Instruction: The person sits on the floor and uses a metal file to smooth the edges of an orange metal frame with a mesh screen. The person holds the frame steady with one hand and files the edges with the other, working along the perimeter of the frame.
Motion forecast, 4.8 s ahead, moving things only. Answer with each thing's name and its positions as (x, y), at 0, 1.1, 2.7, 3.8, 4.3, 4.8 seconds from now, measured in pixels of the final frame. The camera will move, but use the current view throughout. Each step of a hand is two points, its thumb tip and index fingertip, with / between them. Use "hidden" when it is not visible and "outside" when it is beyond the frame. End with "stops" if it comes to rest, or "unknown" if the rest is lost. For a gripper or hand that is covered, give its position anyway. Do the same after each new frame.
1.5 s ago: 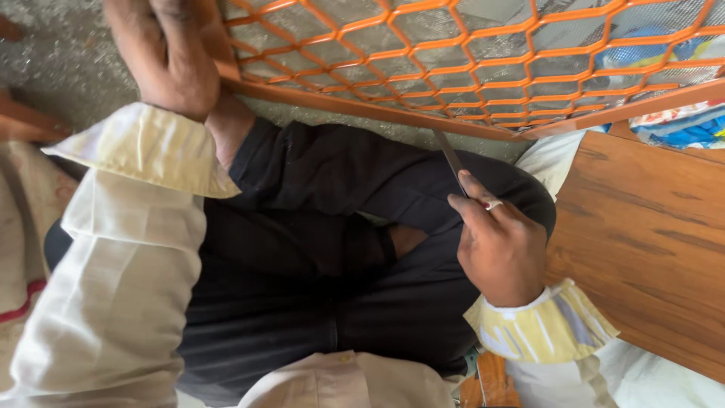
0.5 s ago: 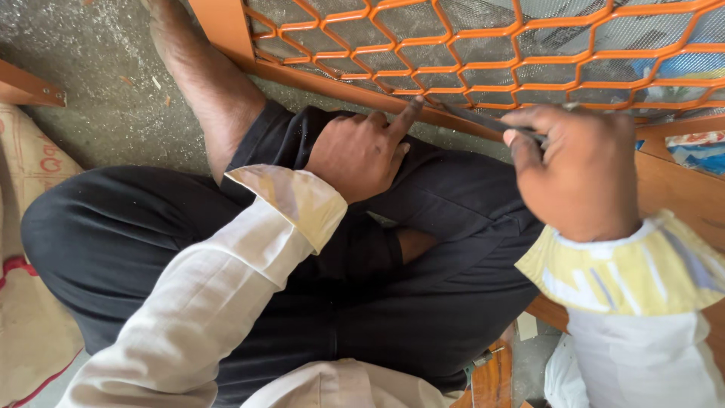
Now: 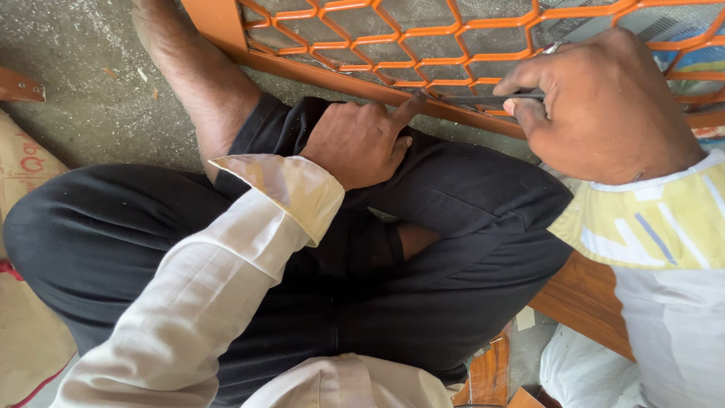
flat metal file: (489, 103) (564, 138) (474, 117) (557, 123) (529, 103) (525, 121)
orange metal frame with mesh screen: (453, 51) (508, 15) outside (510, 45) (486, 57) (508, 51)
left hand: (405, 142)/(416, 87) (410, 143)/(416, 89) outside (470, 164)/(463, 108) (471, 165)/(458, 111) (453, 155)/(432, 127)
right hand: (523, 111)/(515, 103) (589, 153)/(585, 139) (477, 165)/(475, 128) (578, 134)/(581, 122) (545, 131)/(538, 118) (560, 157)/(550, 141)

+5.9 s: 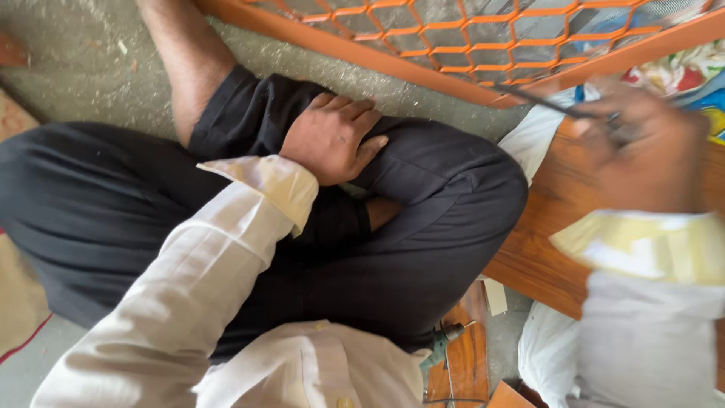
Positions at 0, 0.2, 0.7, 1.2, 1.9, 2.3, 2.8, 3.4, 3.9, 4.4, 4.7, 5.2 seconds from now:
flat metal file: (553, 105) (492, 105) (476, 109) (473, 113) (526, 135) (533, 109) (528, 100) (526, 100) (536, 105) (513, 105) (522, 93) (532, 97)
orange metal frame with mesh screen: (476, 40) (476, 40) (476, 40) (476, 40) (462, 42) (463, 52) (469, 46) (476, 51) (464, 24) (458, 7) (450, 13) (453, 12)
left hand: (380, 144)/(373, 113) (380, 144)/(374, 111) (379, 147)/(372, 116) (378, 154)/(371, 123) (468, 159)/(459, 114) (474, 158)/(451, 116) (477, 158)/(440, 129) (479, 158)/(440, 136) (475, 154)/(435, 137) stops
right hand: (575, 123)/(571, 110) (517, 138)/(510, 128) (484, 162)/(478, 127) (485, 173)/(474, 132) (544, 162)/(542, 146) (544, 122)/(543, 107) (561, 129)/(545, 108) (555, 119)/(546, 104) (566, 129)/(547, 109) (550, 132)/(529, 114) (562, 113)/(546, 98) (574, 110)/(557, 96)

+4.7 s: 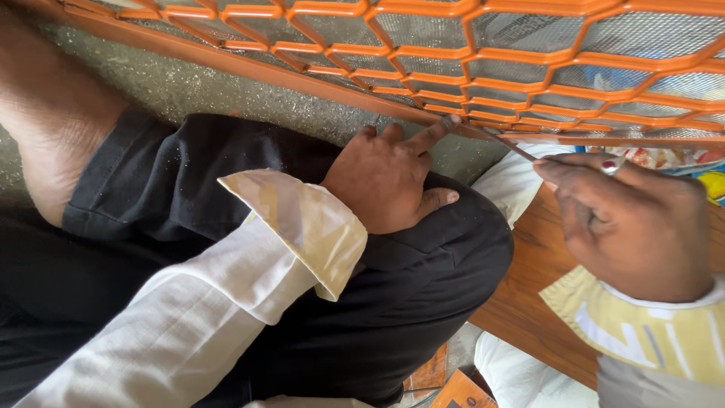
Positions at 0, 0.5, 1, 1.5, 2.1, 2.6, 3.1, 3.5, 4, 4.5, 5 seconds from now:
flat metal file: (519, 151) (529, 147) (503, 137) (544, 147) (413, 287) (398, 215) (432, 153) (370, 166) (427, 167) (437, 169) (435, 158)
orange metal frame with mesh screen: (442, 59) (447, 63) (470, 93) (527, 137) (527, 137) outside outside outside outside outside outside
left hand: (450, 202)/(405, 174) (451, 201)/(406, 173) (453, 200)/(409, 172) (338, 226)/(343, 177) (402, 393)/(397, 283) (375, 249)/(390, 214) (402, 180)/(421, 150) (345, 201)/(354, 165) (394, 202)/(418, 168) (399, 195)/(424, 168) (400, 183)/(421, 160)
right hand: (563, 185)/(548, 166) (575, 173)/(559, 154) (538, 160)/(521, 138) (575, 151)/(568, 141) outside/(434, 284) (516, 152)/(562, 118) (444, 143)/(487, 120) (438, 134)/(514, 114) (460, 139)/(498, 115) (481, 150)/(510, 114) (484, 150)/(505, 114)

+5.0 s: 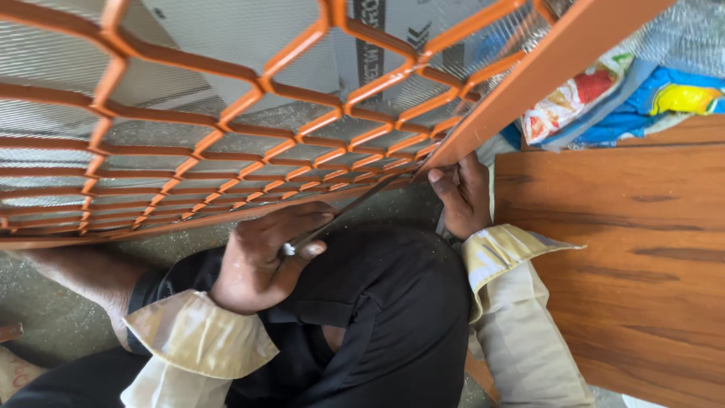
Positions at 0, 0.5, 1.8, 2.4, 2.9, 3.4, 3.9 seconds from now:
flat metal file: (343, 211) (343, 201) (359, 223) (349, 252) (312, 271) (280, 309) (286, 295)
orange metal frame with mesh screen: (266, 108) (259, 121) (252, 119) (262, 108) (266, 120) (286, 90) (297, 122)
left hand: (322, 243)/(325, 219) (326, 224)/(327, 203) (349, 256)/(347, 224) (338, 292)/(334, 258) (304, 307)/(300, 278) (277, 344)/(266, 314) (280, 328)/(272, 300)
right hand: (436, 174)/(440, 134) (437, 176)/(439, 137) (449, 158)/(457, 102) (413, 181)/(456, 134) (408, 170)/(483, 129) (411, 155)/(443, 110) (412, 159)/(464, 112)

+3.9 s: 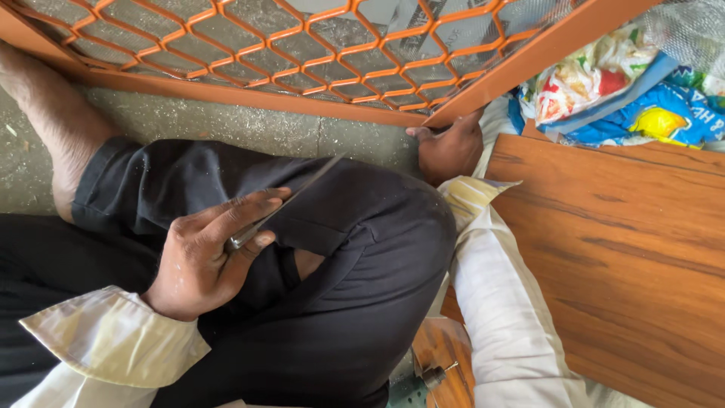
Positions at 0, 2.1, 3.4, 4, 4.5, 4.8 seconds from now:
flat metal file: (287, 201) (428, 92) hidden (360, 118) (361, 132) (360, 142)
orange metal frame with mesh screen: (317, 54) (254, 76) (265, 62) (318, 5) outside outside
left hand: (271, 232)/(273, 200) (415, 112)/(423, 79) (456, 90)/(460, 57) (341, 136)/(343, 117) (330, 153)/(338, 135) (317, 165)/(327, 146)
right hand: (410, 131)/(471, 100) (409, 116)/(449, 90) (402, 126)/(427, 93) (422, 127)/(457, 99) (439, 110)/(506, 84) (450, 80)/(529, 50)

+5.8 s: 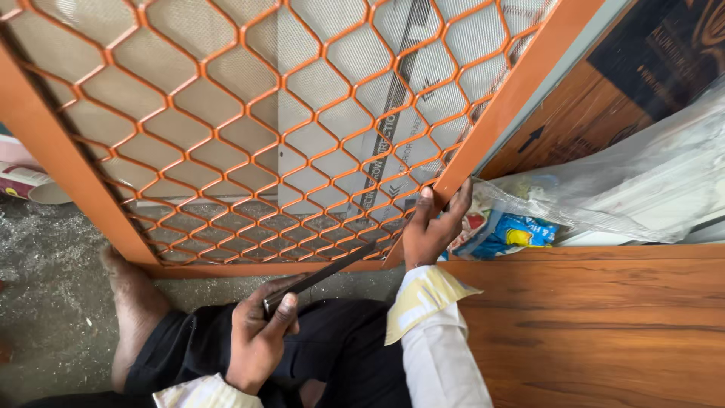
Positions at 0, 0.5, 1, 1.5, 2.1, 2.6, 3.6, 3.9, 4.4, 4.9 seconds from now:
flat metal file: (323, 274) (341, 230) (379, 248) (443, 191) (412, 187) (432, 181) (374, 218) (370, 217) (380, 207) (339, 240)
orange metal frame with mesh screen: (272, 136) (268, 131) (271, 136) (280, 141) (275, 141) (279, 144) (283, 159) stops
left hand: (295, 296)/(301, 280) (306, 250)/(308, 236) (381, 257)/(378, 234) (429, 258)/(433, 215) (389, 236)/(394, 209) (410, 218)/(420, 187) (349, 240)/(356, 224) (342, 230)/(352, 219) (356, 224)/(366, 213) (309, 259)/(318, 245)
right hand: (427, 194)/(466, 181) (437, 215)/(429, 204) (442, 210)/(428, 206) (438, 210)/(426, 215) (439, 208)/(428, 196) (439, 209)/(428, 196) (438, 210)/(430, 195) (438, 210)/(433, 194) (437, 210)/(432, 197) (436, 215)/(430, 205)

